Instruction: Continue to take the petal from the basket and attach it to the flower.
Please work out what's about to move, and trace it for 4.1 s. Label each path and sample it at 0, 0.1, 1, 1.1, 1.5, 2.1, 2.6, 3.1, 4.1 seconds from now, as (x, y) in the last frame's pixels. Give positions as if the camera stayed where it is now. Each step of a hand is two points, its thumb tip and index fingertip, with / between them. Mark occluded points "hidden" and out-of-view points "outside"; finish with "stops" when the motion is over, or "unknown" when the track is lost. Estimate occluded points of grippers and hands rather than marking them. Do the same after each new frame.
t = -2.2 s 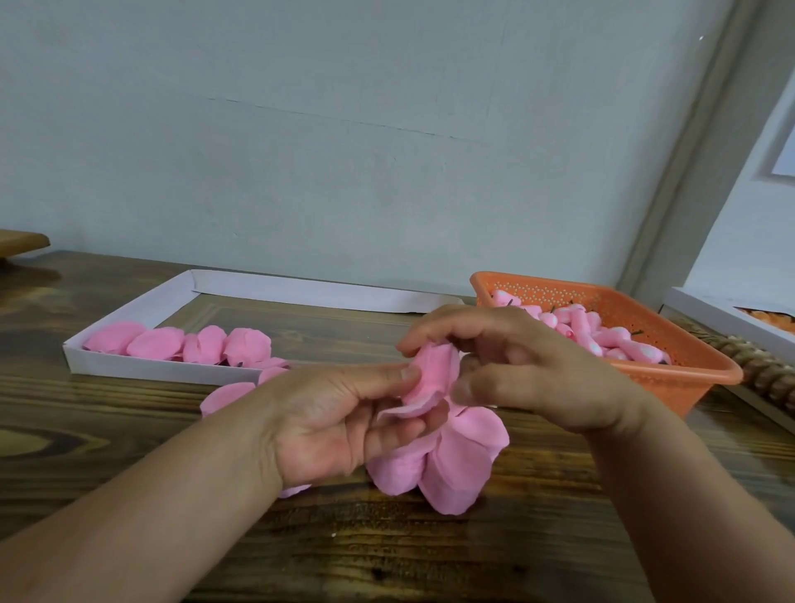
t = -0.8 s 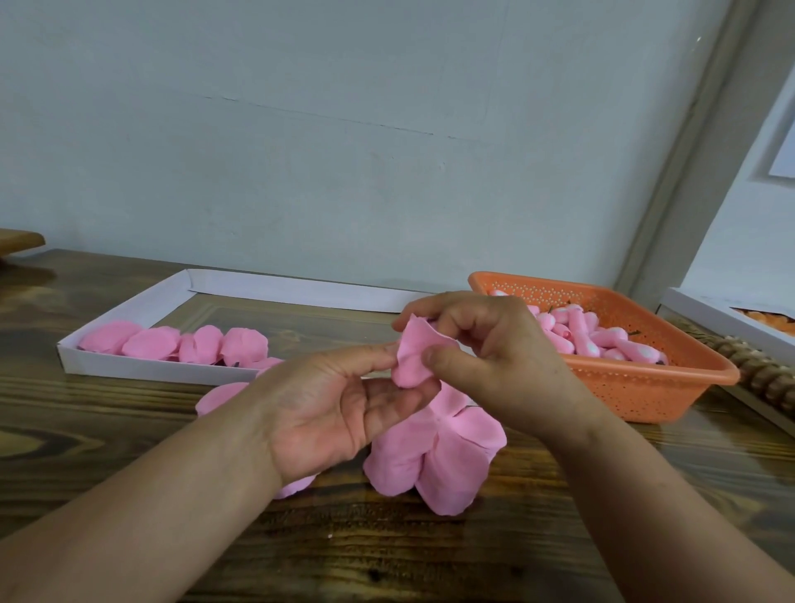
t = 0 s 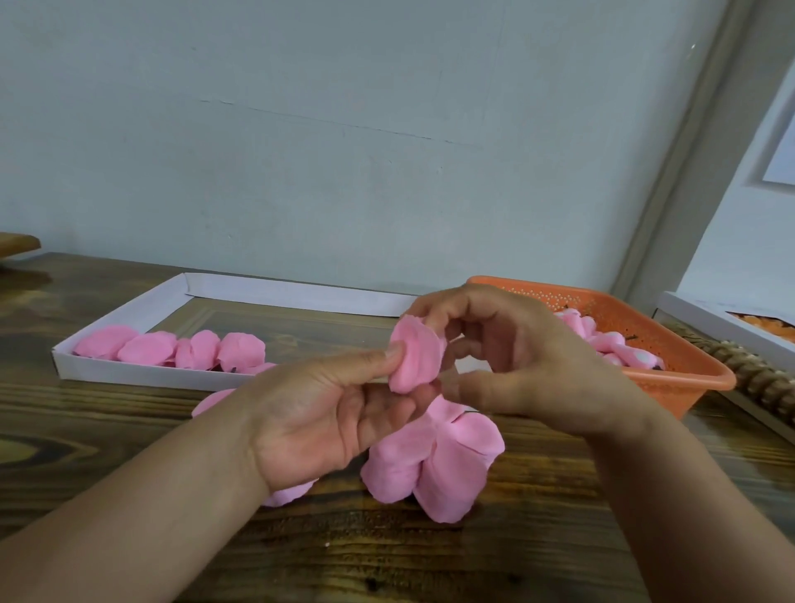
pink rose bud on a short stem: (416, 354) (417, 356) (413, 368) (413, 369) (405, 372) (400, 371) (398, 356) (399, 350) (420, 372)
left hand: (407, 358)/(436, 373) (426, 361)/(439, 381) (418, 370)/(431, 390) (425, 364)/(429, 400) (403, 365)/(428, 390) (414, 363)/(410, 352) (400, 347)/(412, 322) (408, 351)/(428, 342) (415, 383)/(439, 384)
right hand: (435, 390)/(425, 344) (448, 388)/(428, 348) (427, 362)/(435, 355) (425, 363)/(432, 358) (420, 373)/(418, 370) (410, 360)/(412, 368) (412, 350)/(411, 359) (414, 359)/(406, 347) (454, 377)/(428, 334)

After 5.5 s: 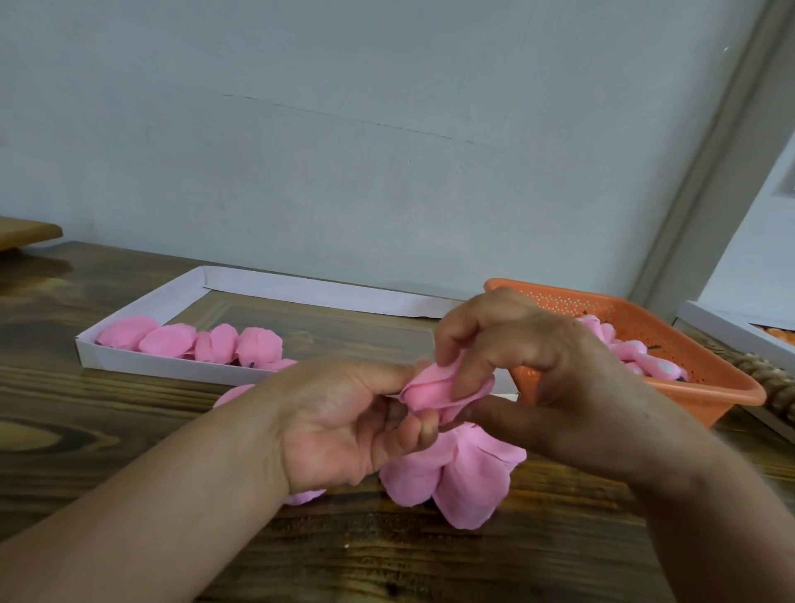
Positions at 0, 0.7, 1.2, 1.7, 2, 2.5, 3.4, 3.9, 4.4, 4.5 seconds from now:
pink rose bud on a short stem: (441, 389) (449, 401) (453, 406) (455, 410) (452, 403) (450, 399) (421, 324) (405, 318) stops
left hand: (446, 378)/(457, 404) (454, 385)/(479, 416) (447, 384)/(462, 413) (461, 396)/(482, 416) (452, 385)/(467, 407) (452, 395)/(476, 410) (423, 332)/(451, 331) (418, 323)/(438, 329) (417, 325)/(441, 329) (418, 321)/(448, 334)
right hand: (452, 413)/(451, 408) (466, 404)/(460, 400) (474, 411)/(466, 403) (463, 396)/(460, 394) (462, 391)/(453, 391) (434, 380)/(452, 351) (415, 342)/(426, 329) (422, 346)/(435, 342) (397, 354)/(420, 342) (390, 359)/(414, 348)

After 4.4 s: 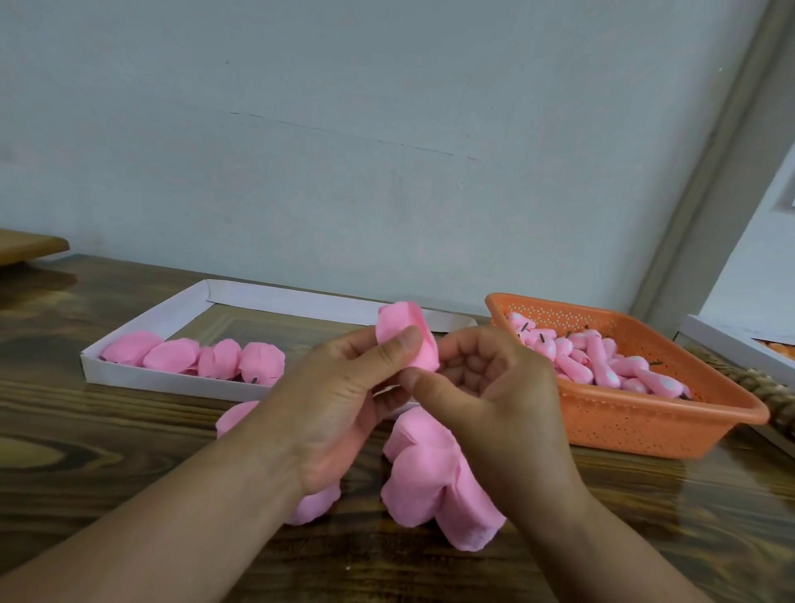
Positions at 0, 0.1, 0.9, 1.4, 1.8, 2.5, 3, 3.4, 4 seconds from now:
pink rose bud on a short stem: (407, 336) (409, 335) (385, 331) (382, 337) (386, 340) (384, 336) stops
pink five-lobed petal piece: (429, 448) (429, 448) (429, 448) (429, 448) (429, 448) (429, 448) (438, 459) (449, 441) (441, 453)
left hand: (420, 346)/(444, 349) (421, 342)/(450, 354) (397, 335)/(413, 334) (398, 341)/(411, 336) (402, 344)/(417, 340) (403, 340)/(415, 338) (399, 337)/(415, 331) (402, 339)/(417, 338) (398, 332)/(413, 327)
right hand: (400, 374)/(423, 363) (394, 379)/(417, 369) (496, 354)/(501, 363) (468, 409)/(471, 419) (475, 408)/(465, 417) (432, 400)/(428, 395) (432, 417)/(429, 421) (443, 394)/(452, 396) (437, 402)/(421, 381)

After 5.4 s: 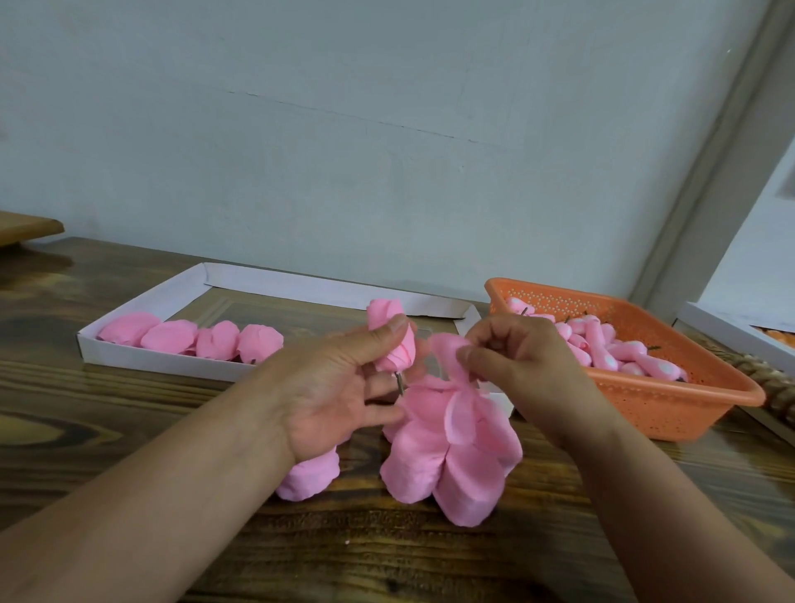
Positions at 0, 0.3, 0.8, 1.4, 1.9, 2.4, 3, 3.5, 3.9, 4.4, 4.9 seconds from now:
pink rose bud on a short stem: (391, 334) (386, 322) (370, 314) (410, 339) (427, 346) (427, 365) (458, 371) (445, 381) (462, 380) (430, 415) (465, 376)
pink five-lobed petal piece: (452, 393) (429, 416) (404, 384) (420, 420) (429, 421) (431, 425) (394, 401) (396, 403) (398, 364) (400, 360) (439, 351)
left hand: (408, 328)/(422, 348) (399, 301)/(425, 327) (380, 295)/(381, 315) (431, 353)/(455, 339) (452, 356)/(470, 333) (460, 366)/(460, 340) (381, 331)/(382, 331) (395, 373)/(404, 346) (387, 304)/(410, 264) (389, 309)/(429, 273) (403, 297)/(447, 380)
right hand: (456, 351)/(467, 363) (413, 373)/(408, 378) (411, 378)/(389, 372) (394, 357)/(411, 341) (403, 348)/(413, 333) (415, 352)/(419, 359) (460, 353)/(467, 358) (447, 362)/(456, 370) (461, 362)/(469, 369) (433, 400)/(437, 402) (478, 355)/(482, 365)

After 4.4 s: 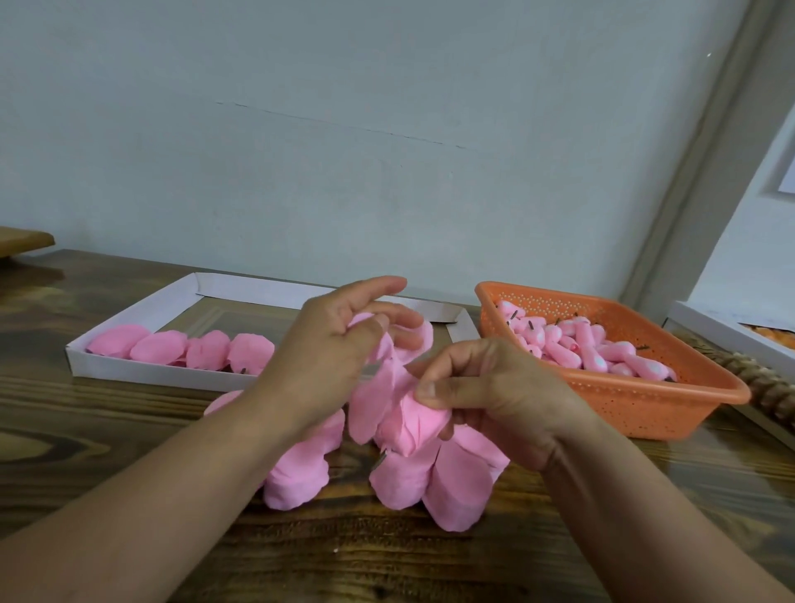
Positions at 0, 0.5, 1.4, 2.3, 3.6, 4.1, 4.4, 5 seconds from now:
pink rose bud on a short stem: (415, 421) (449, 382) (429, 408) (450, 349) (412, 368) (401, 388) (405, 387) (409, 394)
pink five-lobed petal piece: (386, 367) (422, 357) (406, 332) (414, 359) (388, 398) (384, 406) (391, 411) (391, 419)
left hand: (375, 316)/(413, 280) (387, 304)/(435, 385) (396, 327)/(433, 336) (393, 334)/(429, 347) (406, 352)/(426, 355) (397, 367)/(400, 368) (400, 370)/(416, 368) (411, 380)/(412, 382)
right hand: (418, 406)/(422, 408) (461, 360)/(465, 370) (426, 386)/(435, 394) (458, 334)/(463, 344) (419, 366)/(420, 383) (404, 383)/(406, 398) (417, 369)/(418, 385) (405, 407)/(390, 391)

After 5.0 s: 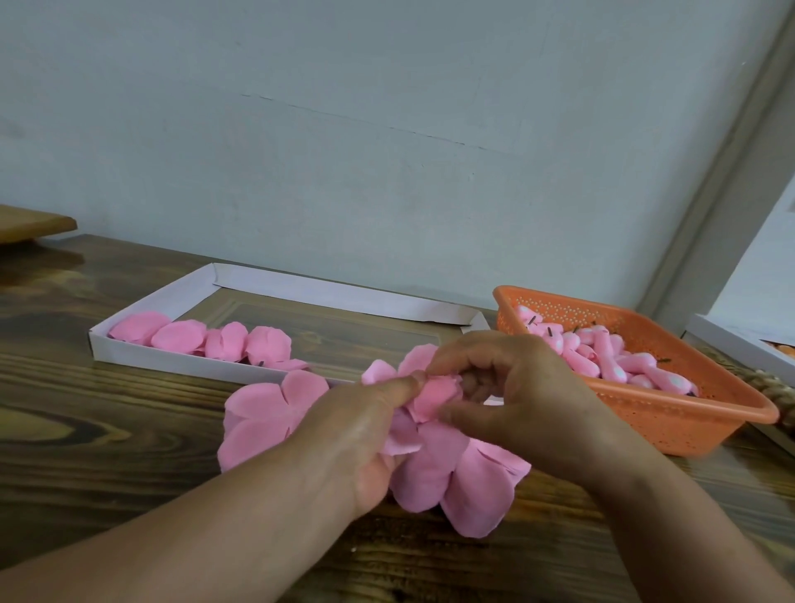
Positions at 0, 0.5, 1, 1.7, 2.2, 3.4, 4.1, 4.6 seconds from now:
pink five-lobed petal piece: (412, 420) (415, 425) (419, 424) (426, 421) (427, 422) (436, 431) (425, 427) (436, 435)
left hand: (434, 382)/(435, 384) (424, 379)/(430, 385) (438, 389)/(447, 387) (433, 372)/(452, 380) (422, 363)/(437, 375) (448, 398)/(449, 398) (415, 369)/(430, 378) (438, 388)/(460, 393)
right hand: (430, 409)/(416, 392) (438, 402)/(417, 404) (449, 410)/(408, 383) (441, 384)/(436, 398) (443, 380)/(444, 386) (444, 378)/(445, 378) (442, 380)/(437, 388) (449, 382)/(447, 388)

